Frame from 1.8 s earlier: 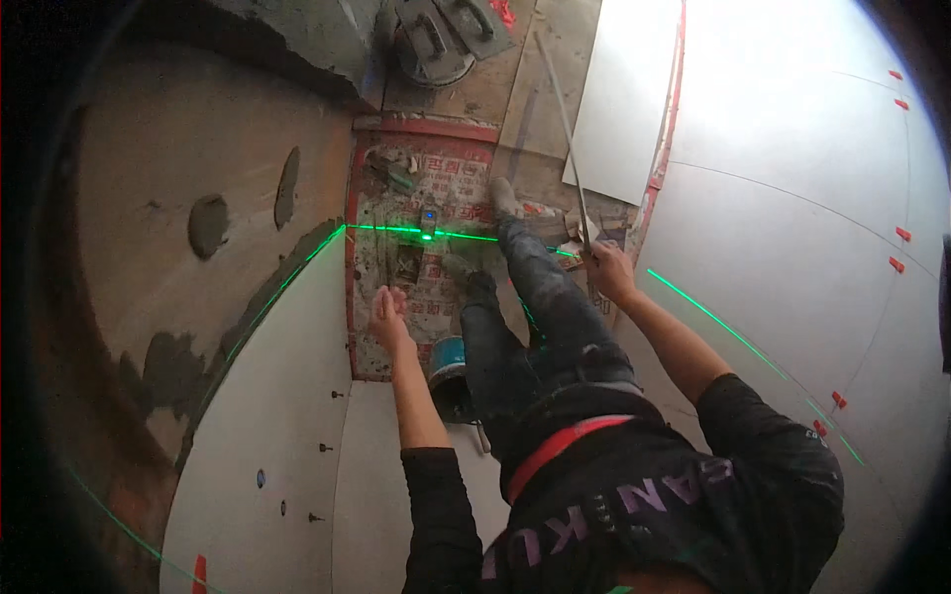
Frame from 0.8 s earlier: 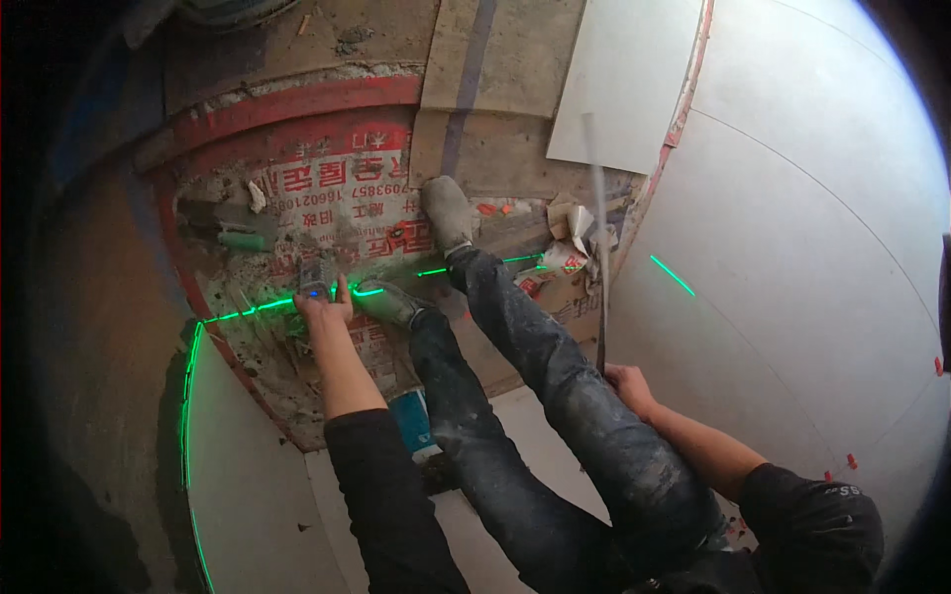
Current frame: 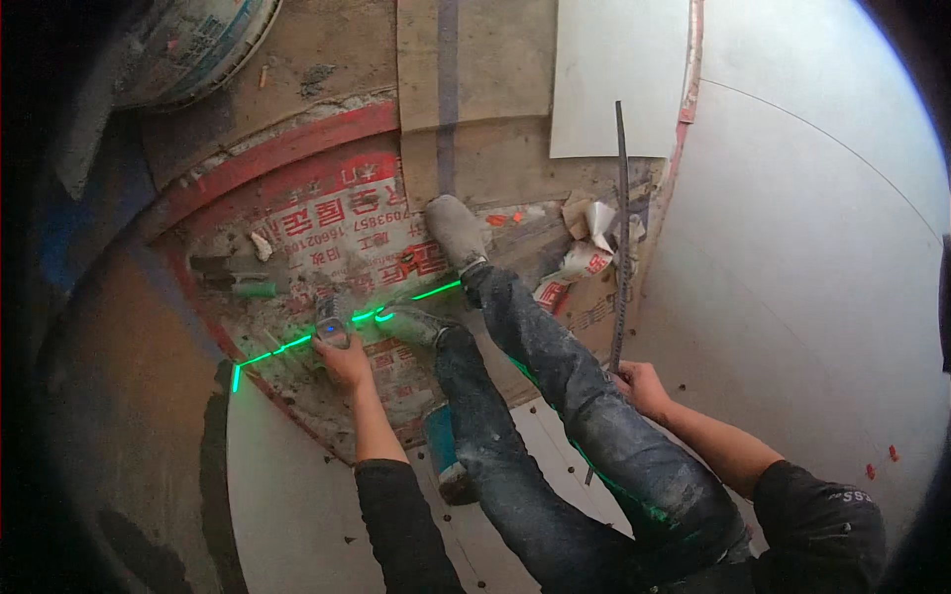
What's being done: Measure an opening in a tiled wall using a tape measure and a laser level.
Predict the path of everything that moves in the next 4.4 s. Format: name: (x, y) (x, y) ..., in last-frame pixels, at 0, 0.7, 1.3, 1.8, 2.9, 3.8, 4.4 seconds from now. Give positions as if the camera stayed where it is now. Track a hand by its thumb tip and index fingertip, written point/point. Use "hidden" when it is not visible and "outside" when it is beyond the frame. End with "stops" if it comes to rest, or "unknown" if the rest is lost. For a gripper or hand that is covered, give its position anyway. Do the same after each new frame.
green-beam laser level: (331, 327) (355, 75) (359, 70) (352, 65) (358, 52) (364, 52) (370, 49)
tape measure blade: (623, 290) (633, 274) (554, 167) (501, 155) (488, 157) (493, 158) (499, 156)
left hand: (353, 329)/(311, 335) (382, 91)/(319, 86) (399, 103)/(326, 104) (380, 81)/(334, 77) (383, 86)/(335, 88) (386, 88)/(341, 91) (394, 83)/(345, 87)
right hand: (611, 378)/(610, 375) (610, 354)/(613, 356) (536, 240)/(543, 245) (505, 203)/(517, 209) (493, 208)/(499, 212) (496, 203)/(503, 210) (501, 200)/(506, 206)

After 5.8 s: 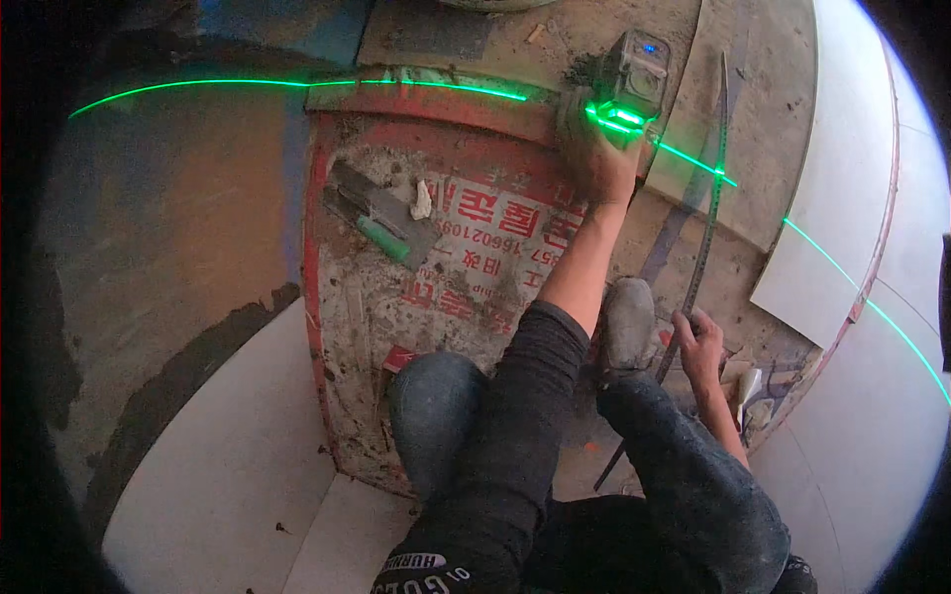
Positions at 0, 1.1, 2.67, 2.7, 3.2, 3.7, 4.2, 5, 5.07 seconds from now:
tape measure blade: (701, 264) (710, 265) (702, 255) (697, 255) (683, 245) (692, 268) (693, 271) (702, 240) (698, 238)
left hand: (642, 135)/(589, 96) (633, 146)/(583, 106) (587, 220)/(557, 189) (585, 221)/(555, 190) (584, 224)/(557, 194) (589, 222)/(566, 192) (636, 137)/(581, 105) (644, 381)/(640, 339) (631, 387)/(627, 351)
right hand: (680, 314)/(680, 329) (682, 325)/(688, 340) (670, 344)/(675, 355) (667, 344)/(672, 355) (659, 344)/(667, 352) (674, 328)/(679, 338) (678, 318)/(680, 324) (676, 317)/(683, 319) (671, 315)/(678, 317)

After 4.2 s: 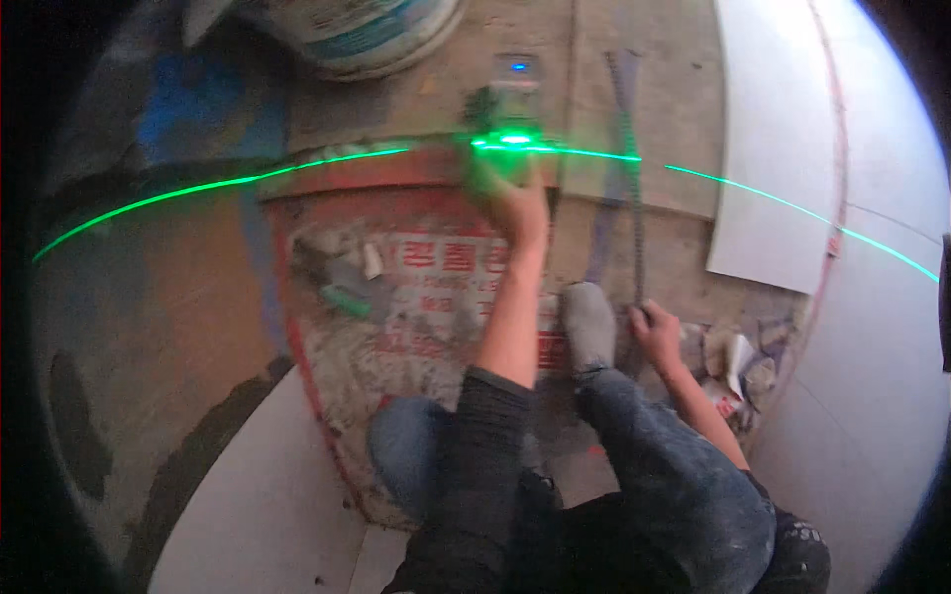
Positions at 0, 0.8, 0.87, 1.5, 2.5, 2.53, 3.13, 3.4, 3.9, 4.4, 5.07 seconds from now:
tape measure blade: (639, 260) (642, 227) (637, 227) (633, 231) (761, 401) (762, 448) hidden hidden hidden hidden hidden
left hand: (533, 154)/(476, 141) (600, 378)/(590, 340) (585, 387)/(576, 354) (562, 365)/(555, 340) outside outside unknown
right hand: (635, 308)/(641, 314) (636, 308)/(644, 308) (630, 308)/(639, 307) (627, 309)/(637, 315) (772, 500)/(773, 488) (780, 542)/(785, 530) unknown

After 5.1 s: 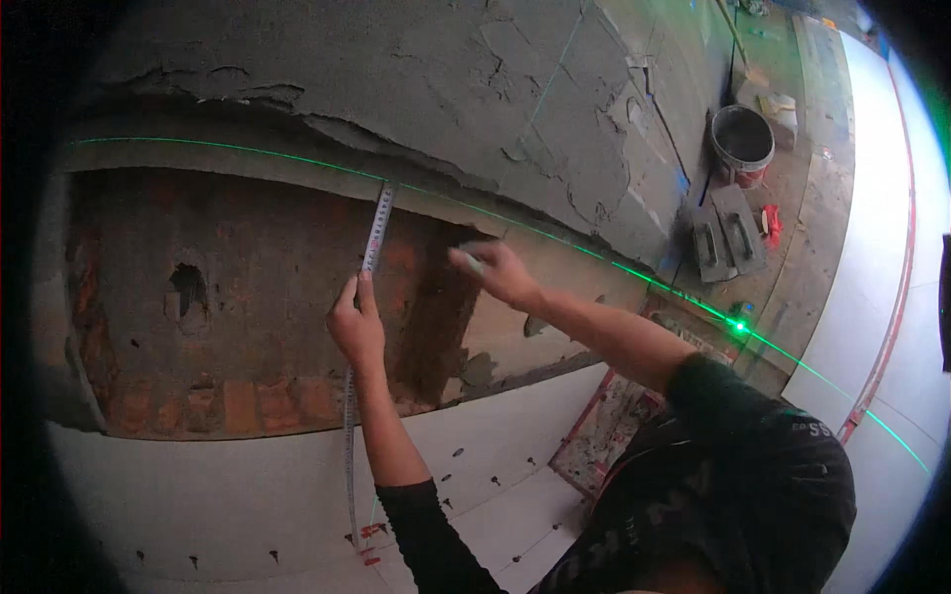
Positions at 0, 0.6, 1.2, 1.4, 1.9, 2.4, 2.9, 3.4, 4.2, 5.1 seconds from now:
tape measure blade: (354, 349) (348, 352) (348, 337) (354, 336) (346, 342) (346, 344) (339, 352) (349, 375) (349, 365) (349, 351)
left hand: (364, 276)/(364, 280) (357, 282)/(354, 284) (349, 339)/(340, 340) (351, 373)/(346, 374) (335, 443)/(341, 452) (332, 442)/(333, 459) (328, 456)/(325, 467) (342, 442)/(332, 453) (334, 445)/(328, 457) (330, 449)/(329, 463)
right hand: (459, 258)/(466, 272) (386, 203)/(391, 238) (386, 201)/(395, 228) (395, 196)/(401, 222) (387, 199)/(397, 229) (391, 197)/(399, 226) (382, 201)/(386, 223) (403, 185)/(410, 202) (393, 206)/(397, 226) (377, 233)/(381, 253)

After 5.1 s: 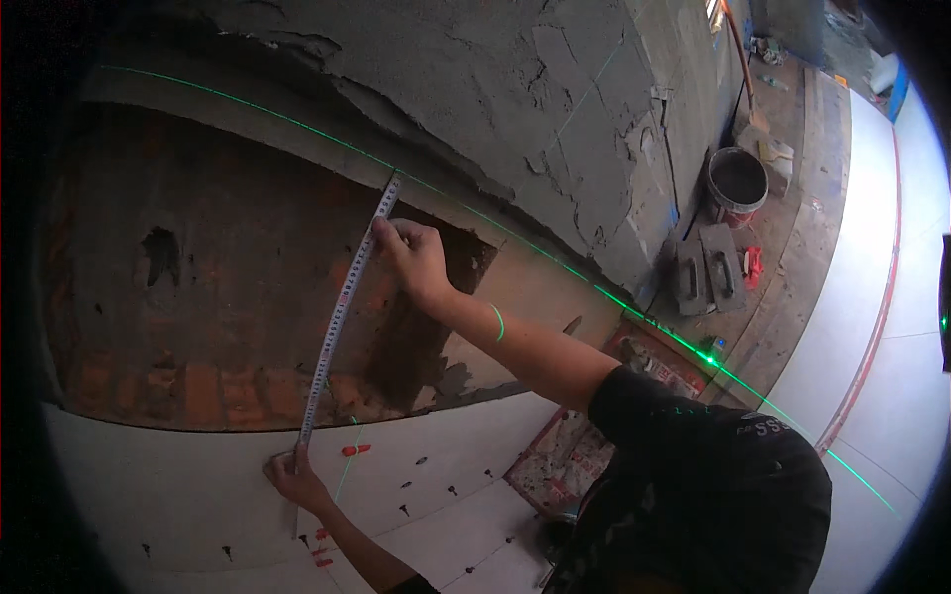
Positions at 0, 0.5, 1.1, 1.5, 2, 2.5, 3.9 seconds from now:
tape measure blade: (328, 345) (326, 351) (330, 345) (329, 355) (321, 371) (322, 382) (315, 404)
right hand: (380, 222)/(379, 245) (379, 225)/(380, 251) (384, 218)/(384, 238) (387, 219)/(389, 239) (369, 250)/(370, 270) (383, 242)/(382, 256) (392, 238)/(389, 243)

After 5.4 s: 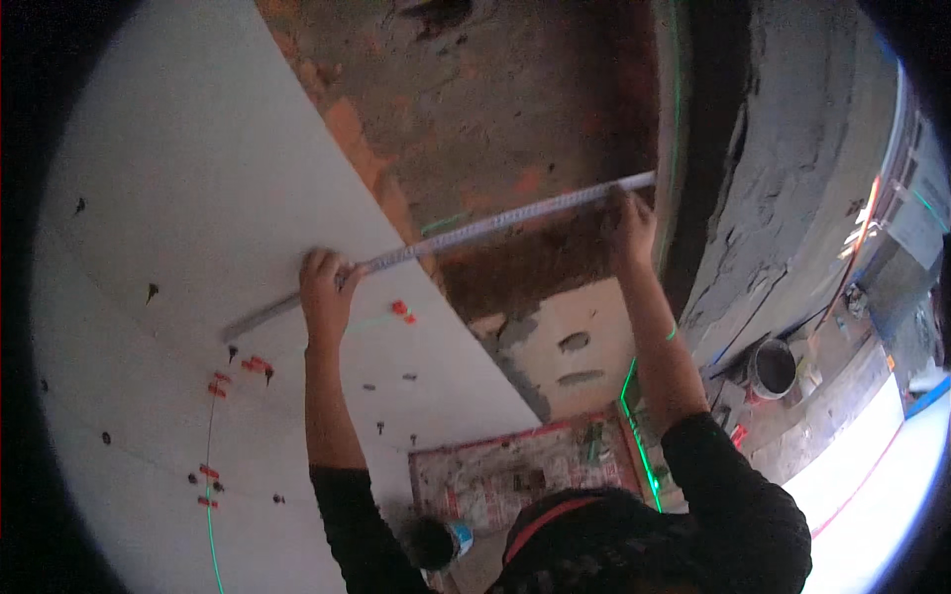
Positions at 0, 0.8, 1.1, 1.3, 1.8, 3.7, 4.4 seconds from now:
tape measure blade: (428, 247) (466, 227) (472, 224) (462, 240) (575, 357) (642, 201) (672, 176)
left hand: (363, 271)/(341, 271) (356, 264)/(333, 276) (363, 262)/(336, 269) (357, 280)/(333, 280) (583, 369)/(574, 352) (438, 251)/(434, 240) (410, 255)/(420, 242)
right hand: (616, 192)/(607, 201) (629, 175)/(615, 183) (633, 173)/(618, 180) (617, 191)/(604, 198) (558, 390)/(555, 384) (697, 429)/(700, 414) (700, 405)/(720, 364)

